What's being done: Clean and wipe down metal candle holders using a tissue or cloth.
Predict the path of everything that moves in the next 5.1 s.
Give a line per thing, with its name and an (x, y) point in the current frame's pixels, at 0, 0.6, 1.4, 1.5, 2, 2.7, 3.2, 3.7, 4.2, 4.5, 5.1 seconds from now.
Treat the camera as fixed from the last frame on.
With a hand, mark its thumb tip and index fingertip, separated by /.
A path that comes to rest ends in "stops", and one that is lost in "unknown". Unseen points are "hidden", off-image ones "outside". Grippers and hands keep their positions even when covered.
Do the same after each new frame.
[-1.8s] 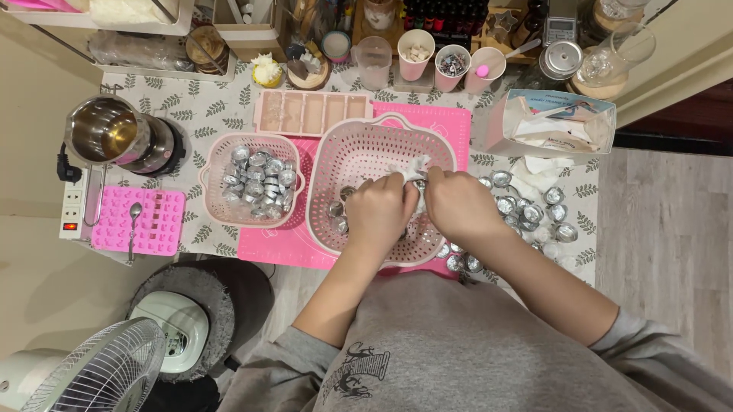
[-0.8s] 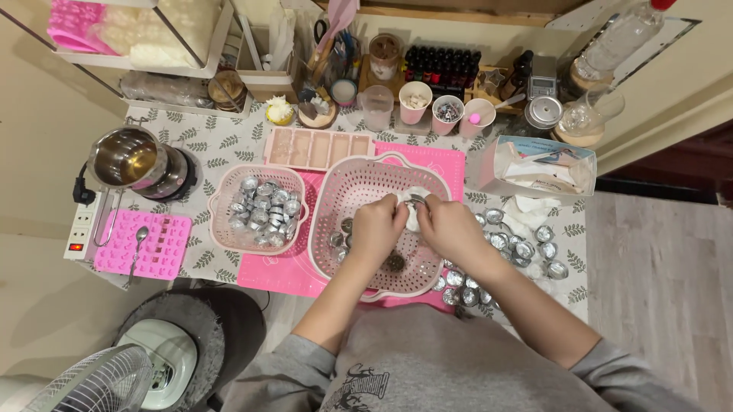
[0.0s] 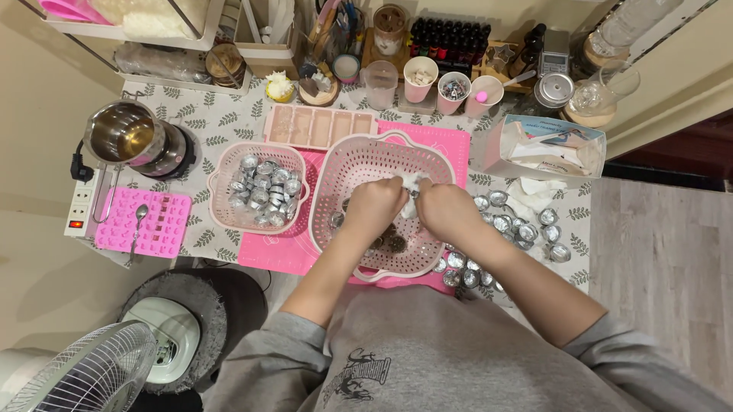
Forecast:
white tissue: (410, 190) (408, 183) (402, 176) (405, 182) (400, 185) (403, 179) (401, 196) (395, 195) (400, 187) (404, 177) (406, 177)
small silver tealight cup: (413, 192) (411, 197) (404, 178) (405, 184) (404, 180) (407, 189) (403, 192) (396, 181) (401, 173) (404, 175) (409, 169)
left hand: (404, 190)/(395, 191) (395, 198)/(394, 195) (390, 176)/(390, 181) (394, 182)/(389, 184) (392, 179)/(391, 187) (391, 191)/(390, 187) (395, 189)/(388, 194) (387, 185)/(382, 194) (390, 174)/(385, 177) (390, 178)/(383, 180) (395, 172)/(391, 175)
right hand: (421, 198)/(430, 194) (422, 198)/(431, 195) (409, 185)/(417, 184) (413, 191)/(421, 190) (410, 189)/(419, 190) (416, 193)/(426, 191) (417, 197)/(424, 194) (402, 188)/(413, 188) (403, 183)/(415, 181) (410, 186)/(420, 185) (413, 177)/(426, 177)

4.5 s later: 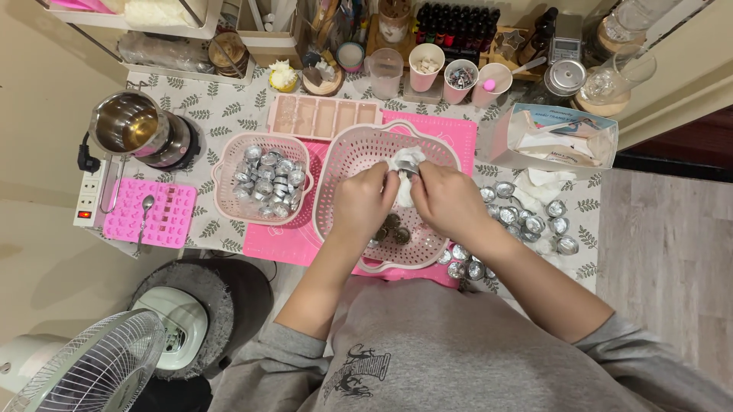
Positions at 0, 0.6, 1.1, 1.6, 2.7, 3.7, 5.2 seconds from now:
white tissue: (407, 169) (409, 170) (408, 185) (409, 185) (335, 199) (381, 223) (432, 199)
small silver tealight cup: (407, 168) (412, 162) (411, 178) (409, 165) (441, 162) (511, 188) hidden
left hand: (393, 171)/(386, 173) (398, 165)/(393, 168) (404, 174)/(394, 177) (396, 170)/(389, 177) (296, 154)/(297, 176) (376, 170)/(381, 168) (434, 201)/(406, 148)
right hand: (413, 180)/(423, 178) (416, 170)/(429, 170) (419, 177)/(431, 180) (417, 176)/(424, 178) (457, 162)/(467, 175) (519, 188)/(526, 195) (451, 179)/(443, 178)

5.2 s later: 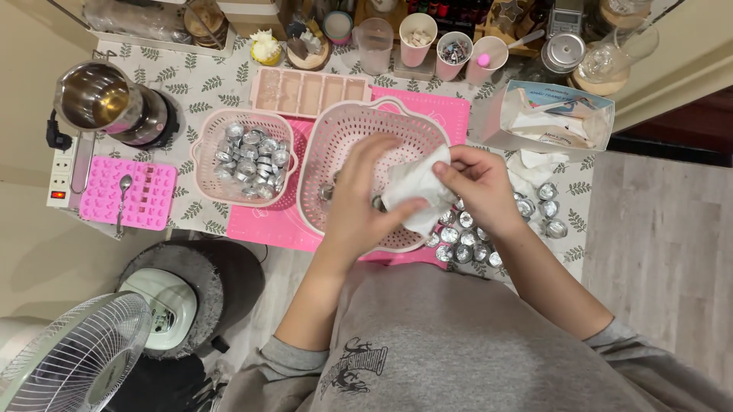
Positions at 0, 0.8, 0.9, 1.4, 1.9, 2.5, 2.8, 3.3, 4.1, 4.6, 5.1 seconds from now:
white tissue: (419, 189) (427, 175) (429, 177) (419, 184) (419, 180) (417, 188) (420, 197) (423, 202) (459, 156) (422, 183) (420, 186)
left hand: (419, 193)/(390, 136) (406, 189)/(405, 158) (404, 188)/(406, 160) (394, 167)/(380, 132) (417, 184)/(387, 134) (416, 183)/(405, 164) (422, 199)/(396, 159) (417, 193)/(397, 177) (414, 227)/(392, 143) (419, 181)/(414, 159) (415, 179)/(404, 155)
right hand: (440, 168)/(431, 166) (444, 167)/(448, 167) (453, 165)/(455, 168) (424, 182)/(415, 185) (447, 157)/(440, 163) (443, 171)/(427, 178) (439, 172)/(427, 178) (461, 176)/(434, 180) (500, 109)/(458, 103) (477, 162)/(449, 126) (429, 168)/(418, 167)

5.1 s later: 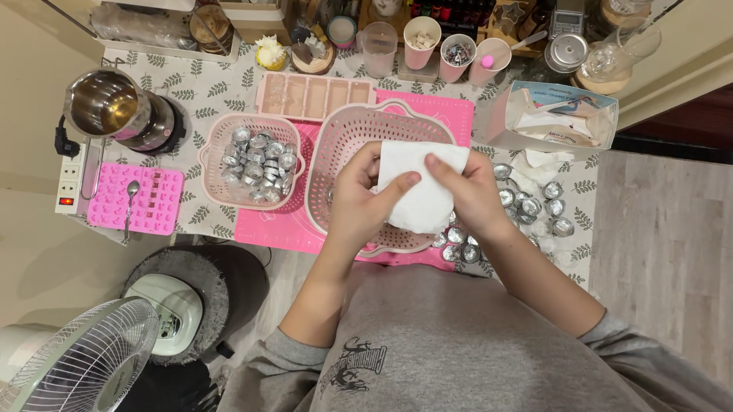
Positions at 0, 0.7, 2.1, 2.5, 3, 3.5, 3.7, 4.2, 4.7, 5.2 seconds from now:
white tissue: (421, 183) (424, 176) (438, 174) (441, 171) (411, 184) (421, 169) (427, 163) (422, 173) (408, 168) (404, 182)
small silver tealight cup: hidden hidden (347, 198) (372, 193) (389, 183) (387, 173) (385, 167) (400, 155) (389, 169) (395, 175)
left hand: (416, 176)/(405, 153) (410, 180)/(419, 176) (346, 217)/(348, 210) (371, 207)/(372, 184) (378, 167)/(402, 177) (379, 159)/(400, 168) (377, 158)/(395, 163) (399, 161)/(402, 142) (378, 150)/(393, 157) (385, 160)/(395, 168)
right hand: (430, 166)/(419, 165) (413, 175)/(416, 161) (435, 172)/(431, 176) (438, 170)/(433, 181) (424, 196)/(412, 185) (417, 182)/(410, 178) (431, 176)/(421, 168) (411, 181)/(408, 187) (420, 182)/(413, 176) (402, 193)/(399, 200)

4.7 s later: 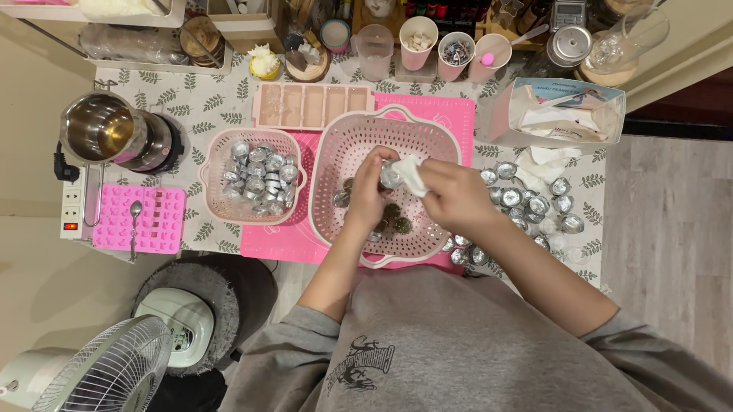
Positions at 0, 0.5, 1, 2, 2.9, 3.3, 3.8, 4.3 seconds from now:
white tissue: (410, 174) (406, 187) (410, 180) (411, 182) (434, 168) (446, 151) (422, 170) (434, 171)
small silver tealight cup: (391, 175) (398, 181) (399, 182) (402, 191) (416, 173) (409, 168) (410, 173) (412, 166)
left hand: (379, 157)/(395, 162) (386, 166)/(397, 173) (389, 169)/(398, 170) (389, 168)/(399, 171) (401, 157)/(410, 157) (396, 156)/(404, 157) (393, 162)/(405, 160) (391, 163)/(401, 163)
right hand: (423, 188)/(416, 182) (405, 198)/(402, 205) (403, 187)/(399, 195) (407, 180)/(407, 187) (435, 168)/(430, 173) (445, 158)/(434, 167) (432, 182)/(422, 170) (440, 185)/(429, 168)

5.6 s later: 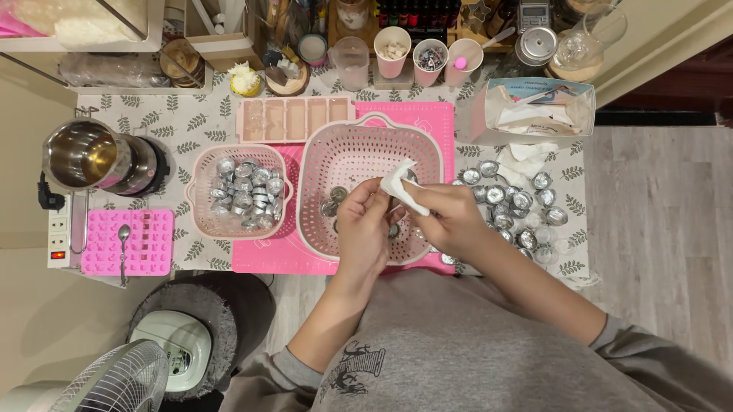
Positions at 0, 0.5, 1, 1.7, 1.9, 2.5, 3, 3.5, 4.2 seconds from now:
white tissue: (402, 185) (427, 178) (449, 169) (445, 181) (447, 192) (445, 205) (489, 172) (461, 175) (459, 164)
small silver tealight cup: (401, 183) (399, 177) (420, 180) (426, 195) (427, 202) (427, 195) (429, 199) (436, 194) (444, 202)
left hand: (383, 186)/(393, 182) (380, 184)/(387, 179) (409, 192)/(411, 187) (419, 207)/(415, 196) (424, 216)/(419, 204) (420, 209)/(421, 200) (395, 184)/(408, 189) (421, 200)/(421, 197) (450, 234)/(435, 176)
right hand: (414, 205)/(397, 186) (422, 191)/(417, 190) (445, 179)/(435, 186) (443, 189)/(437, 205) (443, 199)/(439, 190) (450, 211)/(442, 211) (496, 183)/(471, 180) (457, 186)/(442, 195) (470, 193)/(434, 178)

